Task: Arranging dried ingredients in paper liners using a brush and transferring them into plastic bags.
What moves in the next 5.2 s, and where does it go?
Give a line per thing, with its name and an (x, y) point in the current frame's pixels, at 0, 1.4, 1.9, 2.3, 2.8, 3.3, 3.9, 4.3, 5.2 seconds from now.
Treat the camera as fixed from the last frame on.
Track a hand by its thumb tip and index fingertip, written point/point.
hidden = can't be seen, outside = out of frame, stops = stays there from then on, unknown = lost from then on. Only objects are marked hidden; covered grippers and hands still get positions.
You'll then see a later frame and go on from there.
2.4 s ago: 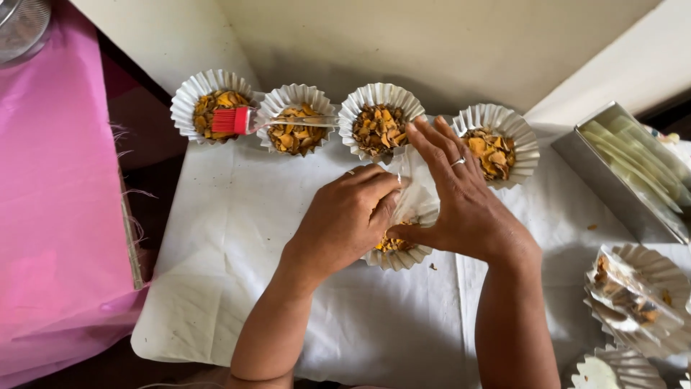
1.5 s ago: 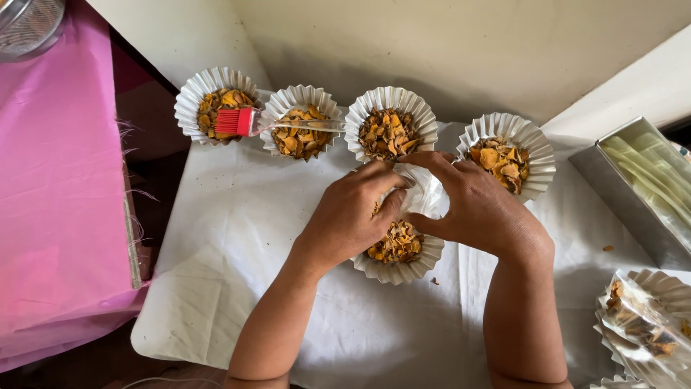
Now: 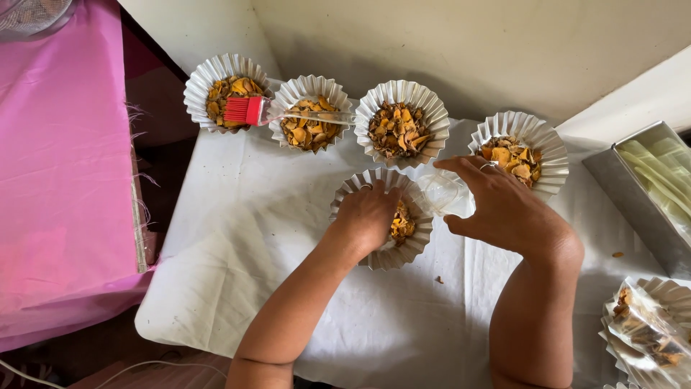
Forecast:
clear plastic bag: (445, 192) (399, 200) (409, 198) (432, 193) (425, 198) (424, 201) (416, 207) (407, 211) (413, 202)
bunch of dried orange slices: (397, 221) (378, 232) (383, 229) (383, 229) (394, 223) (392, 222) (377, 208) (385, 209) (381, 234)
left hand: (372, 218)/(390, 197) (390, 193)/(380, 173) (369, 186)/(374, 182) (358, 213)/(361, 208) (366, 224)/(378, 200) (367, 224)/(376, 196) (376, 218)/(379, 194) (387, 221)/(387, 198) (419, 248)/(402, 205)
right hand: (450, 222)/(437, 165) (394, 233)/(406, 173) (406, 241)/(415, 164) (420, 225)/(440, 157) (415, 234)/(430, 165) (421, 237)/(430, 169) (417, 238)/(423, 176) (408, 246)/(408, 182) (398, 234)/(399, 164)

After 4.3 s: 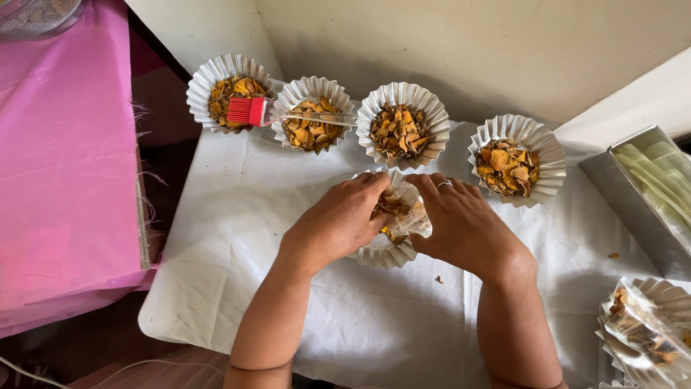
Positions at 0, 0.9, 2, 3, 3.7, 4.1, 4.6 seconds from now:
clear plastic bag: (408, 211) (415, 201) (407, 184) (393, 152) (394, 153) (400, 163) (394, 164)
bunch of dried orange slices: (389, 206) (394, 221) stops
left hand: (388, 220)/(389, 198) (421, 245)/(403, 204) (406, 216)/(397, 222) (367, 194)/(378, 167) (367, 194)/(377, 165) (356, 203)/(383, 170) (384, 207)/(384, 209)
right hand: (408, 245)/(409, 182) (400, 233)/(401, 164) (406, 222)/(397, 145) (465, 150)/(466, 146) (454, 156)/(456, 161) (454, 153)/(460, 163) (435, 153)/(432, 142)

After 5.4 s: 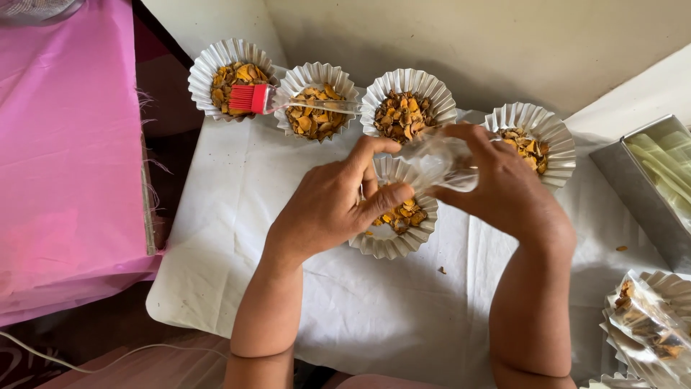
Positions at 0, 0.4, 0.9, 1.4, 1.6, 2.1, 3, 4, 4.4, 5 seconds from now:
clear plastic bag: (437, 165) (451, 183) (446, 182) (404, 200) (398, 206) (408, 197) (445, 184) (420, 185) (426, 181) (423, 179)
bunch of dried orange slices: (403, 215) (403, 215) (398, 211) (382, 204) (378, 194) (394, 223) (407, 222) (404, 164) (398, 229) (398, 229)
left hand: (406, 192)/(395, 154) (365, 226)/(381, 182) (359, 205)/(371, 210) (386, 211)/(368, 210) (390, 198)/(373, 200) (390, 172)/(393, 172) (383, 209)/(394, 208) (412, 176)/(391, 181) (415, 185)/(407, 191) (423, 215)/(424, 176)
right hand: (431, 200)/(441, 138) (444, 210)/(448, 160) (445, 211)/(449, 165) (426, 211)/(412, 172) (409, 223)/(406, 174) (409, 224)/(424, 166) (438, 213)/(456, 163) (414, 213)/(435, 157) (416, 214)/(436, 153) (427, 216)/(425, 151)

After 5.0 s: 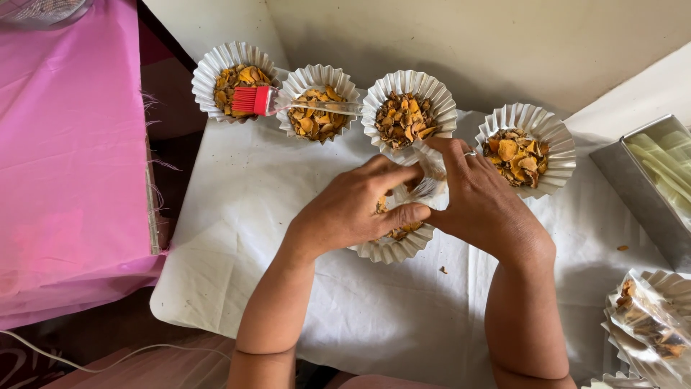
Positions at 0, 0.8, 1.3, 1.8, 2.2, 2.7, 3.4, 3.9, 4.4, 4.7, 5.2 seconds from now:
clear plastic bag: (425, 177) (448, 163) (441, 171) (439, 180) (432, 189) (423, 192) (452, 176) (464, 173) (468, 159) (445, 158) (442, 163)
bunch of dried orange slices: (402, 228) (397, 231) (396, 233) (393, 216) (388, 192) (399, 177) (379, 233) (387, 223) (392, 216) (394, 213) hidden
left hand: (425, 213)/(426, 174) (388, 226)/(391, 240) (386, 236)/(385, 192) (374, 226)/(385, 220) (393, 197)/(391, 187) (402, 190)/(400, 168) (385, 186)/(394, 168) (379, 234)/(392, 198) (383, 215)/(386, 202) (369, 226)/(382, 200) (381, 220)/(395, 186)
right hand: (429, 215)/(427, 150) (438, 201)/(459, 127) (430, 204)/(450, 134) (429, 210)/(445, 147) (428, 220)/(434, 159) (421, 227)/(426, 161) (433, 210)/(457, 149) (444, 206)/(478, 135) (447, 196)/(476, 124) (435, 197)/(440, 127) (432, 201)/(439, 138)

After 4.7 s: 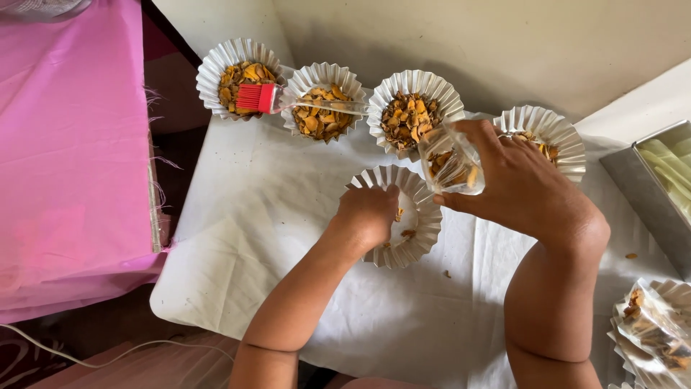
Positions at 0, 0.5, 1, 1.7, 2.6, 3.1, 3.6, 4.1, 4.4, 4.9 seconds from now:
clear plastic bag: (451, 162) (448, 167) (455, 169) (426, 191) (452, 185) (448, 193) stops
bunch of dried orange slices: (397, 215) hidden hidden (404, 187) (395, 206) stops
left hand: (371, 228)/(386, 201) (384, 222)/(399, 188) (389, 218)/(405, 190) (402, 198)/(396, 193) (356, 209)/(377, 203) (368, 220)/(372, 226) (378, 235)/(381, 238) (386, 232)/(399, 236) (362, 206)/(382, 205) (380, 221)/(400, 188)
right hand: (440, 201)/(447, 130) (437, 205)/(445, 141) (444, 206)/(461, 144) (431, 223)/(440, 170) (447, 219)/(461, 163) (445, 227)/(456, 168) stops

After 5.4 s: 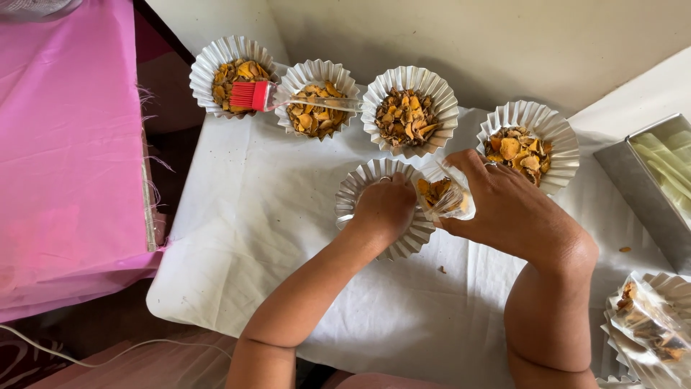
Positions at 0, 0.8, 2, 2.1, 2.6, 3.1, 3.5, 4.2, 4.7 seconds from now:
bunch of dried orange slices: (385, 201) (385, 201) hidden hidden hidden (412, 169) (430, 185) (440, 176) (435, 181)
left hand: (397, 204)/(399, 188) (394, 175)/(393, 179) (407, 195)/(391, 201) (413, 196)/(388, 190) (384, 204)/(391, 202) (405, 172)/(404, 175) (415, 167)/(426, 168) (372, 199)/(399, 164) (376, 205)/(379, 212)

